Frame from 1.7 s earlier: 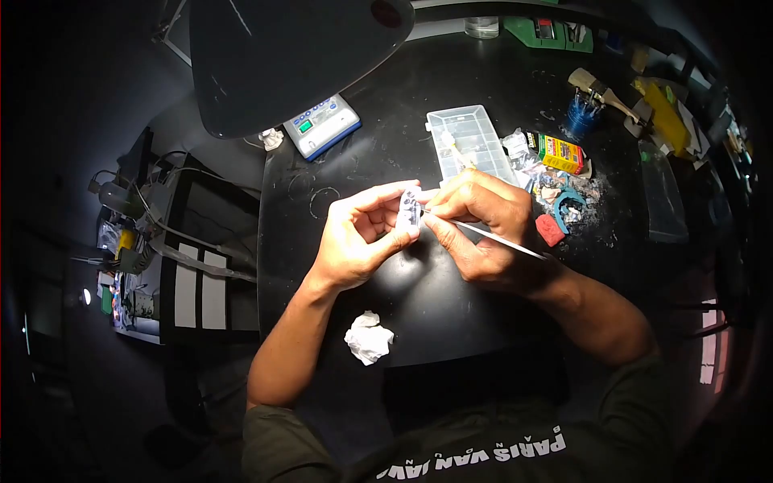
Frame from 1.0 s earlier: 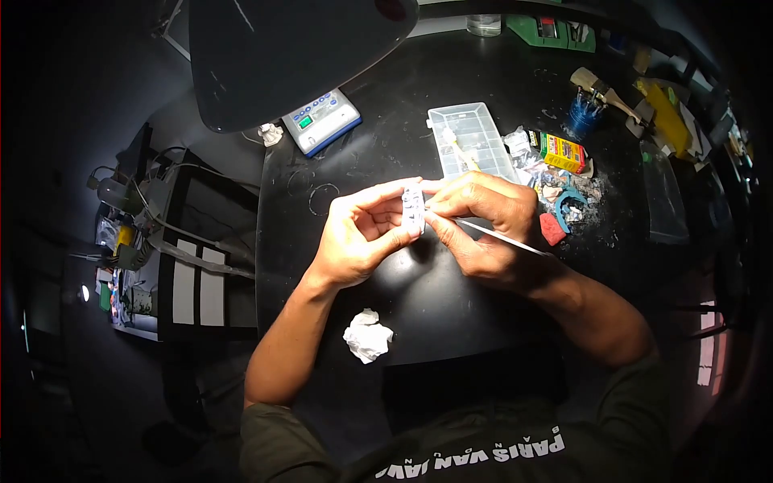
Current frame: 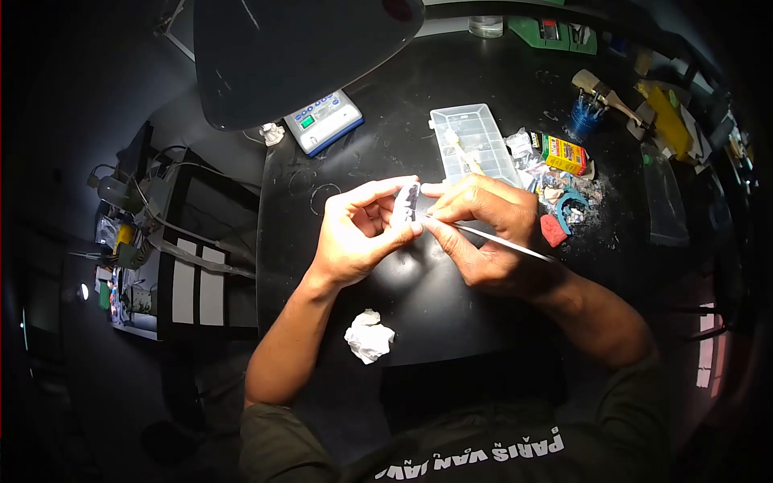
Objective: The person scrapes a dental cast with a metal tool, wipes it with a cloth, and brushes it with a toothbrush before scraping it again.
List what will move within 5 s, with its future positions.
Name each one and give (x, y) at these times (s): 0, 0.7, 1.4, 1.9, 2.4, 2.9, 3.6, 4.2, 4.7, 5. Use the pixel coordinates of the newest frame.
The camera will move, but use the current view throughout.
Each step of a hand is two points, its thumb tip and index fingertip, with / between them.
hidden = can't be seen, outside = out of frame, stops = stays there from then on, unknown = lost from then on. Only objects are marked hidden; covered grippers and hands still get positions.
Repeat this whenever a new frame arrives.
left hand: (419, 230)/(416, 179) (422, 229)/(414, 179) (426, 235)/(418, 184) (427, 236)/(418, 185) (426, 237)/(420, 185) (427, 238)/(419, 185) (427, 235)/(427, 189) stops

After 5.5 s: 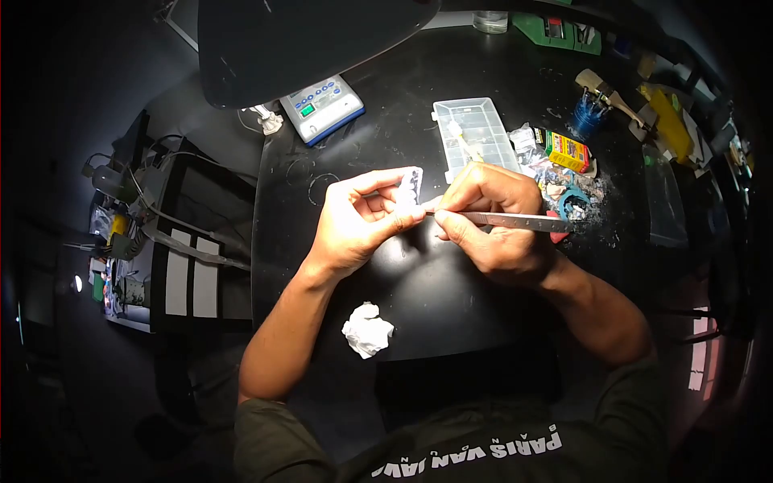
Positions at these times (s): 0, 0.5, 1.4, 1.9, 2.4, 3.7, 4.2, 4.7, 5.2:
pale blue dental cast: (409, 190) (414, 196) (414, 201) (415, 209) (415, 206) stops
metal scalpel tool: (500, 220) (489, 222) (492, 235) (496, 238) (495, 234) (483, 239) (479, 249) stops
left hand: (415, 216)/(411, 174) (422, 224)/(422, 179) (419, 226)/(421, 191) (407, 231)/(420, 191) (409, 232)/(420, 192) (433, 224)/(416, 187) (425, 219)/(410, 188) stops
right hand: (449, 215)/(453, 213) (439, 212)/(445, 208) (443, 217)/(449, 214) (442, 224)/(454, 222) (445, 220)/(454, 219) (441, 221)/(447, 219) (435, 223)/(438, 215) stops

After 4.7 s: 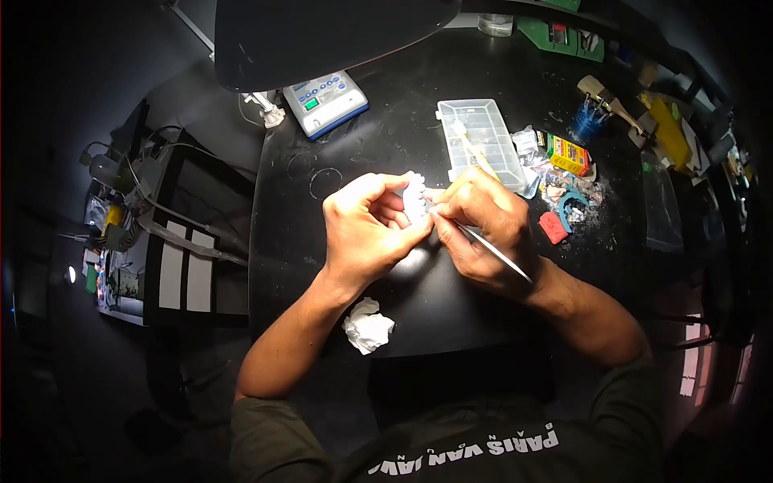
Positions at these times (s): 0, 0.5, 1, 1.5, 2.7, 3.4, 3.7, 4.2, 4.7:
metal scalpel tool: (483, 243) (482, 244) (481, 244) (481, 245) (481, 246) (484, 244) (491, 229) stops

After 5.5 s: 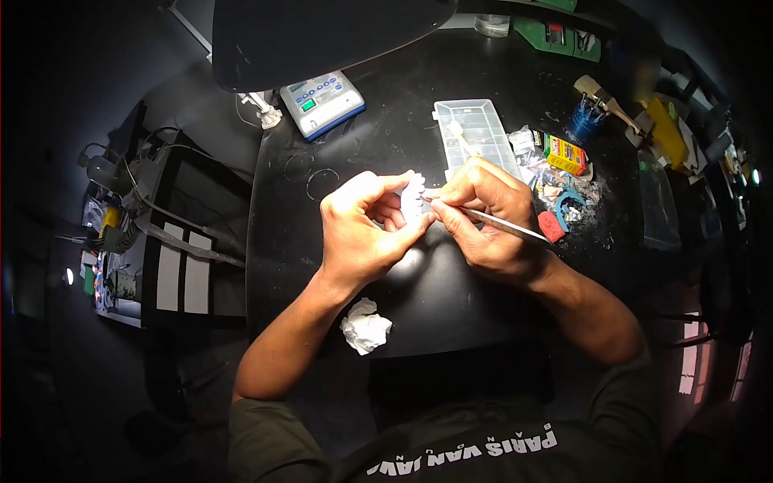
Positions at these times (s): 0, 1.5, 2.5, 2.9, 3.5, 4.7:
pale blue dental cast: (413, 198) (414, 193) (412, 198) (412, 198) (411, 197) (397, 186)
metal scalpel tool: (488, 217) (491, 218) (483, 233) (483, 238) (486, 232) (475, 182)
yellow toothbrush: (471, 150) (471, 150) (471, 150) (471, 150) (471, 150) (438, 166)
left hand: (430, 215)/(415, 181) (434, 217)/(416, 174) (429, 220)/(416, 169) (426, 221)/(414, 170) (435, 221)/(419, 171) (414, 210)/(399, 158)
right hand: (441, 207)/(451, 205) (438, 204)/(450, 201) (436, 215)/(444, 210) (435, 219)/(443, 213) (441, 216)/(448, 213) (472, 182)/(464, 179)

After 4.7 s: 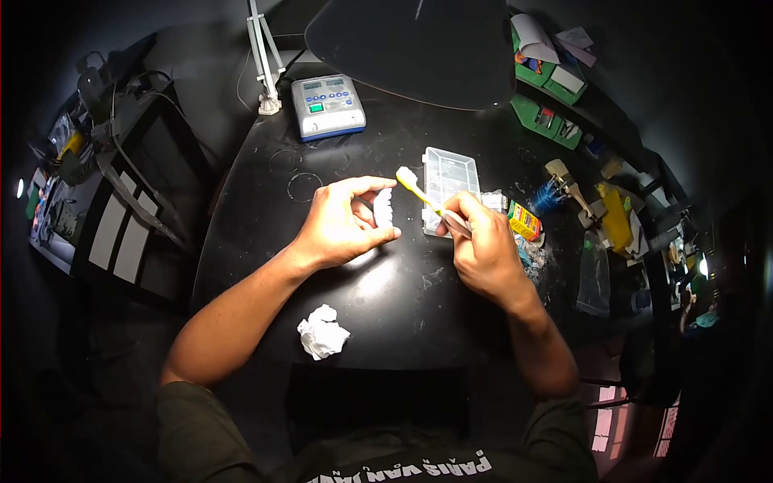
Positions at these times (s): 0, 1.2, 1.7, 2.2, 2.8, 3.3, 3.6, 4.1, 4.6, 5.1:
pale blue dental cast: (383, 210) (399, 214) (400, 212) (399, 208) (408, 217) (409, 224) (401, 213) (397, 213) (385, 212) (325, 276)
metal scalpel tool: (455, 225) (460, 233) (461, 236) (464, 247) (469, 217) (512, 238) (500, 233) (475, 235) (472, 243) (462, 254)
yellow toothbrush: (432, 203) (439, 220) (438, 223) (437, 236) (462, 209) stops
left hand: (392, 235)/(391, 186) (404, 240)/(413, 189) (404, 239)/(413, 189) (405, 235)/(409, 181) (412, 241)/(417, 186) (408, 250)/(421, 195) (406, 240)/(410, 184) (403, 236)/(406, 185) (384, 229)/(400, 193) (307, 345)/(324, 297)
right hand: (452, 224)/(447, 220) (452, 231)/(453, 232) (452, 232)/(456, 233) (471, 252)/(460, 252) (468, 222)/(472, 212) (493, 220)/(482, 207) (492, 209)/(465, 225) (449, 218)/(456, 241) (430, 238)/(435, 240) (436, 239)/(439, 236)

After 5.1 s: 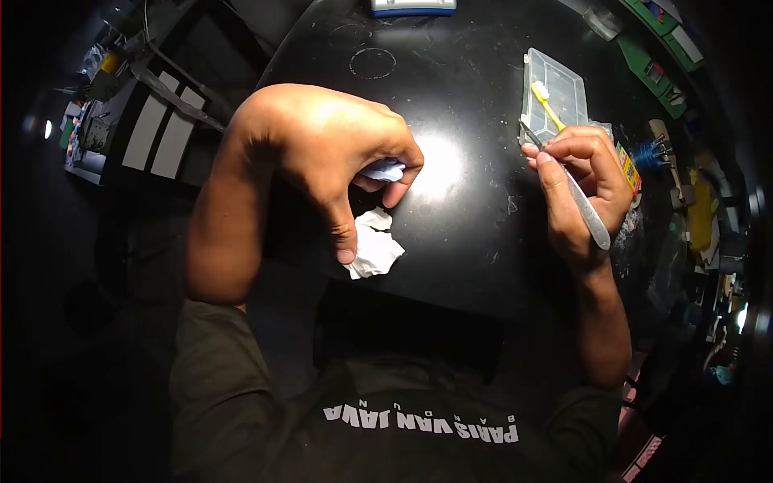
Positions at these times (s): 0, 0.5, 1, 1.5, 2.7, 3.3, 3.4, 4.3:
pale blue dental cast: (384, 170) (426, 134) (427, 134) (438, 106) (487, 94) (490, 107) (493, 116) (497, 136)
metal scalpel tool: (570, 185) (554, 194) (504, 243) (552, 230) (531, 212) (568, 211) (577, 219) (570, 220)
crumpled white tissue: (373, 245) (440, 186) (438, 182) (458, 178) stops
left hand: (343, 260)/(378, 199) (442, 184)/(435, 159) (434, 169)/(427, 158) (469, 143)/(462, 100) (497, 128)/(503, 70) (494, 137)/(508, 78) (493, 144)/(507, 91) (483, 162)/(515, 120)
right hand: (540, 155)/(547, 152) (533, 177)/(541, 168) (488, 232)/(484, 222) (532, 205)/(532, 194) (505, 194)/(512, 188) (541, 174)/(545, 170) (542, 178)/(551, 172) (534, 182)/(543, 182)

